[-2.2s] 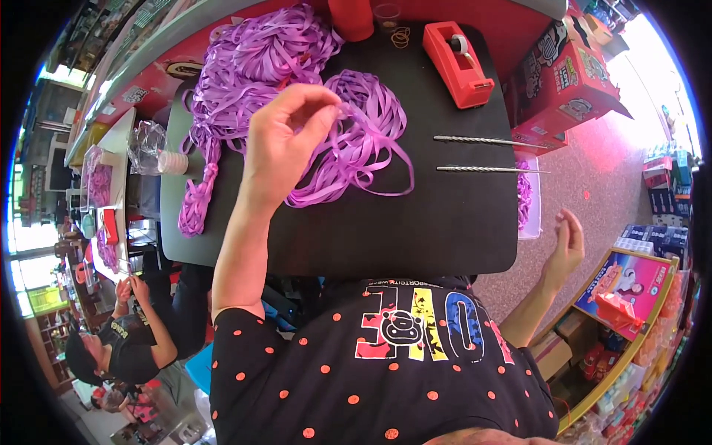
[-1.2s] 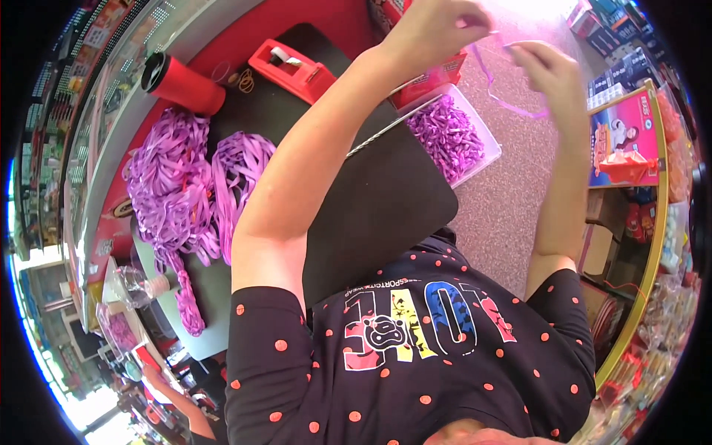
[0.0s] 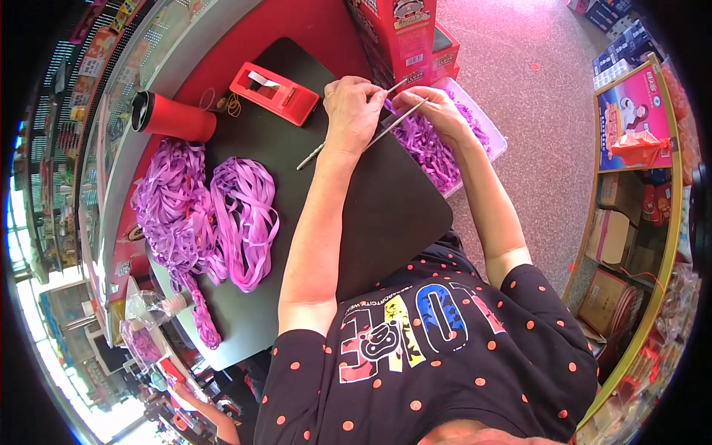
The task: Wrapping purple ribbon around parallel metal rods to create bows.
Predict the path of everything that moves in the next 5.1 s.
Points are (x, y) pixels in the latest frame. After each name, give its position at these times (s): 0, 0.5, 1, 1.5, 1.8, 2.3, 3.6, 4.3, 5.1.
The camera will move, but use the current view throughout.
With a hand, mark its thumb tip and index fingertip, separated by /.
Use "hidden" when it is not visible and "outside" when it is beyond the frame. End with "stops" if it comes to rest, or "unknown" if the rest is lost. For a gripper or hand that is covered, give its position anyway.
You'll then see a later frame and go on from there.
purple ribbon loop: (389, 107) (392, 111) (404, 128) (401, 130) (402, 136) (434, 158) (345, 56) (400, 110) (407, 121)
left hand: (384, 94)/(377, 91) (385, 96)/(378, 95) (382, 97)/(376, 96) (382, 96)/(375, 94) (381, 97)/(374, 96) (379, 94)/(374, 94) (381, 99)/(378, 96) (382, 109)/(380, 99) (383, 106)/(379, 98)
right hand: (400, 96)/(396, 97) (394, 114)/(394, 108) (426, 152)/(425, 150) (424, 159)/(424, 158) (429, 176)/(427, 170) (478, 231)/(480, 224) outside (419, 116)/(406, 108) (514, 116)/(457, 88)

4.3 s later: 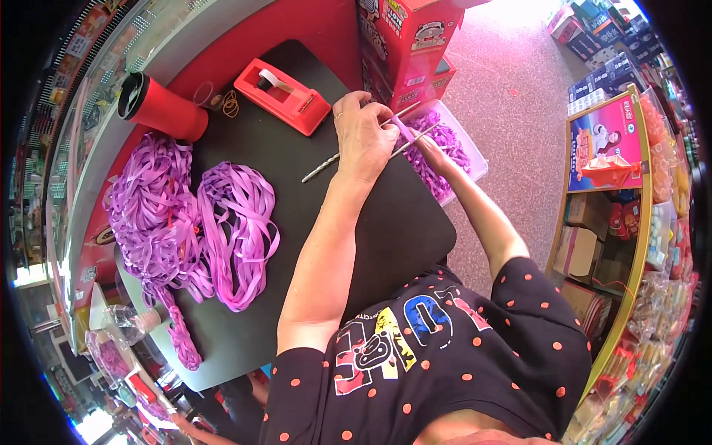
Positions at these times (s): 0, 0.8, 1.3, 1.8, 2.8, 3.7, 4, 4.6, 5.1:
purple ribbon loop: (403, 128) (422, 143) (405, 124) (410, 135) (405, 128) stops
piece of clear tape: hidden hidden hidden hidden hidden (299, 71) (310, 78) (370, 98) (447, 149)
left hand: (391, 126)/(391, 116) (391, 123)/(389, 115) (391, 125)/(389, 117) (400, 99)/(401, 90) (394, 136)/(423, 128) unknown
right hand: (417, 135)/(402, 126) (530, 151)/(480, 119) (404, 79)/(384, 77) (436, 139)/(427, 141) (422, 98)/(419, 92) (303, 67)/(314, 72) (325, 78)/(333, 84) (372, 92)/(375, 92) (455, 154)/(452, 149)

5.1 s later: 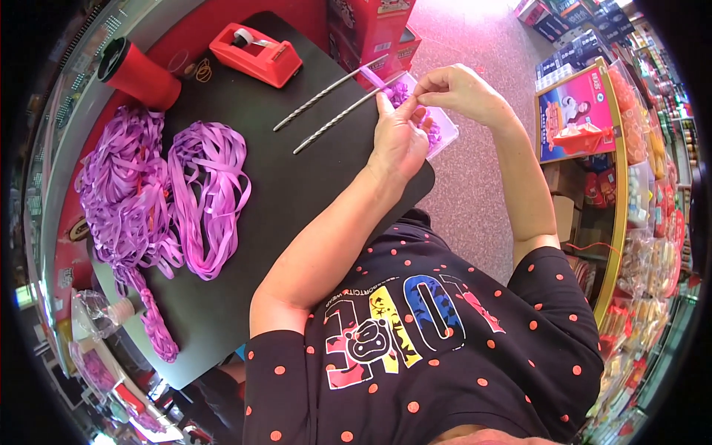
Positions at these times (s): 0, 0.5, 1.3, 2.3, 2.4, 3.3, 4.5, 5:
piece of clear tape: (414, 96) (417, 101) (401, 71) (372, 77) hidden hidden hidden hidden
left hand: (414, 94)/(383, 85) (416, 96)/(388, 82) (418, 97)/(386, 83) (421, 102)/(385, 91) (419, 102)/(383, 91) (413, 109)/(380, 102) (418, 116)/(389, 87) (416, 114)/(383, 100)
right hand: (422, 99)/(419, 97) (426, 104)/(425, 99) (409, 72)/(410, 73) (378, 80)/(383, 76) (376, 84)/(383, 74) (377, 87)/(362, 94) (384, 73)/(381, 80) (372, 90)/(362, 98)

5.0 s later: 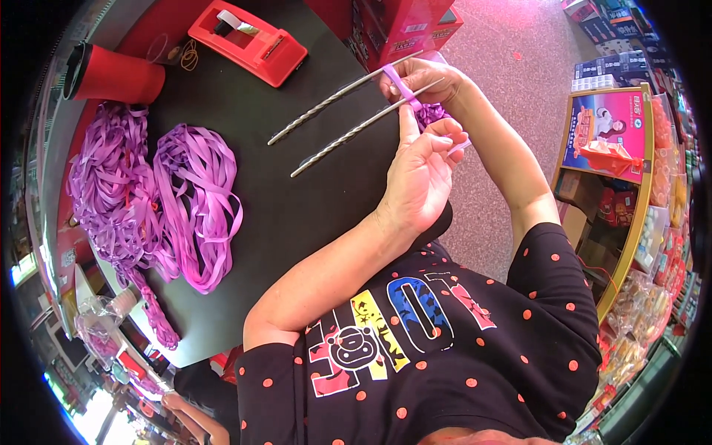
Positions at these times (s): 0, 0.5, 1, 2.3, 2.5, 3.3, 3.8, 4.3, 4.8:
purple ribbon loop: (400, 86) (399, 80) (400, 77) (411, 75) (408, 74) hidden hidden hidden hidden
purple ribbon loop: hidden hidden hidden hidden hidden hidden (259, 345) (312, 352) (554, 143)
left hand: (448, 142)/(410, 101) (455, 150)/(421, 88) (460, 141)/(416, 84) (468, 140)/(422, 88) (456, 141)/(415, 92) (166, 147)/(162, 135) (237, 385)/(240, 374) (307, 316)/(311, 281) (524, 75)/(513, 66)
right hand: (398, 89)/(385, 95) (410, 68)/(414, 78) (401, 93)/(414, 73) (417, 49)/(403, 44) (409, 54)/(399, 47) (460, 110)/(455, 101) (497, 129)/(492, 120) (464, 164)/(427, 114) (552, 97)/(546, 80)

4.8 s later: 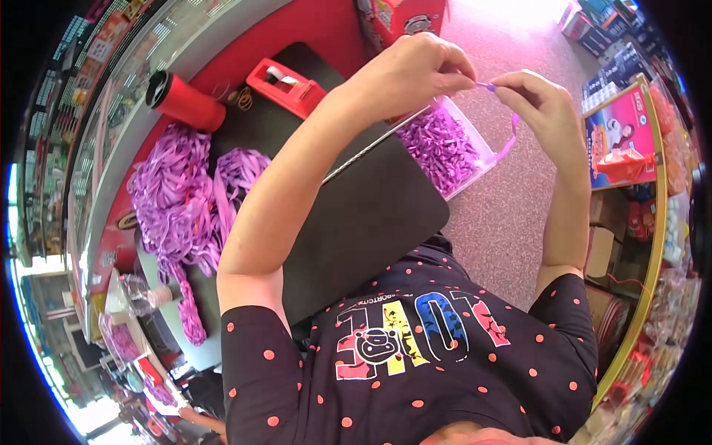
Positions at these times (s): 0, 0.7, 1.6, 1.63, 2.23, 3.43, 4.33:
purple ribbon loop: (512, 128) (406, 103) (395, 113) (396, 113) (400, 118) stops
left hand: (468, 82)/(464, 79) (391, 90)/(385, 92) (390, 103)/(386, 100) stops
right hand: (499, 92)/(494, 82) (418, 94)/(408, 102) (404, 109)/(399, 110) (405, 106)/(400, 106) (401, 127)/(401, 125) (428, 137)/(422, 134) (414, 147)/(417, 150)

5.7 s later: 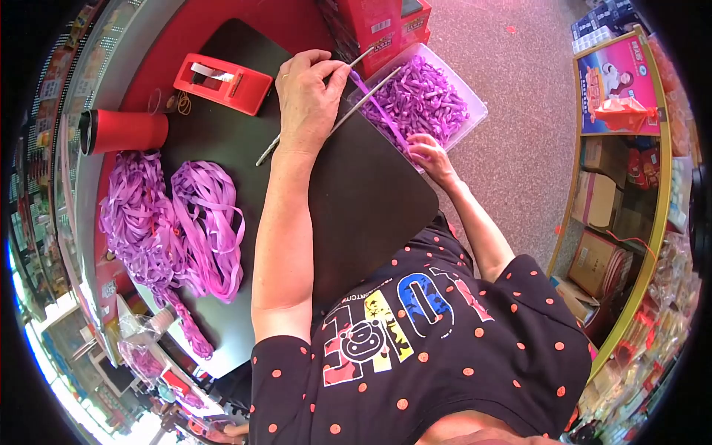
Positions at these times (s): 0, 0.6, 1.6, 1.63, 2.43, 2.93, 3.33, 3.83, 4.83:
purple ribbon loop: (380, 111) (413, 131) (449, 147) (452, 145) (316, 42) (379, 81) (393, 108) (387, 98) (367, 76)
right hand: (411, 156)/(410, 152) (466, 202)/(467, 196) (538, 234)/(547, 223) (551, 237)/(564, 223) outside (370, 81)/(360, 75) (472, 138)/(452, 124) (492, 76)/(433, 45) (372, 31)/(353, 34)

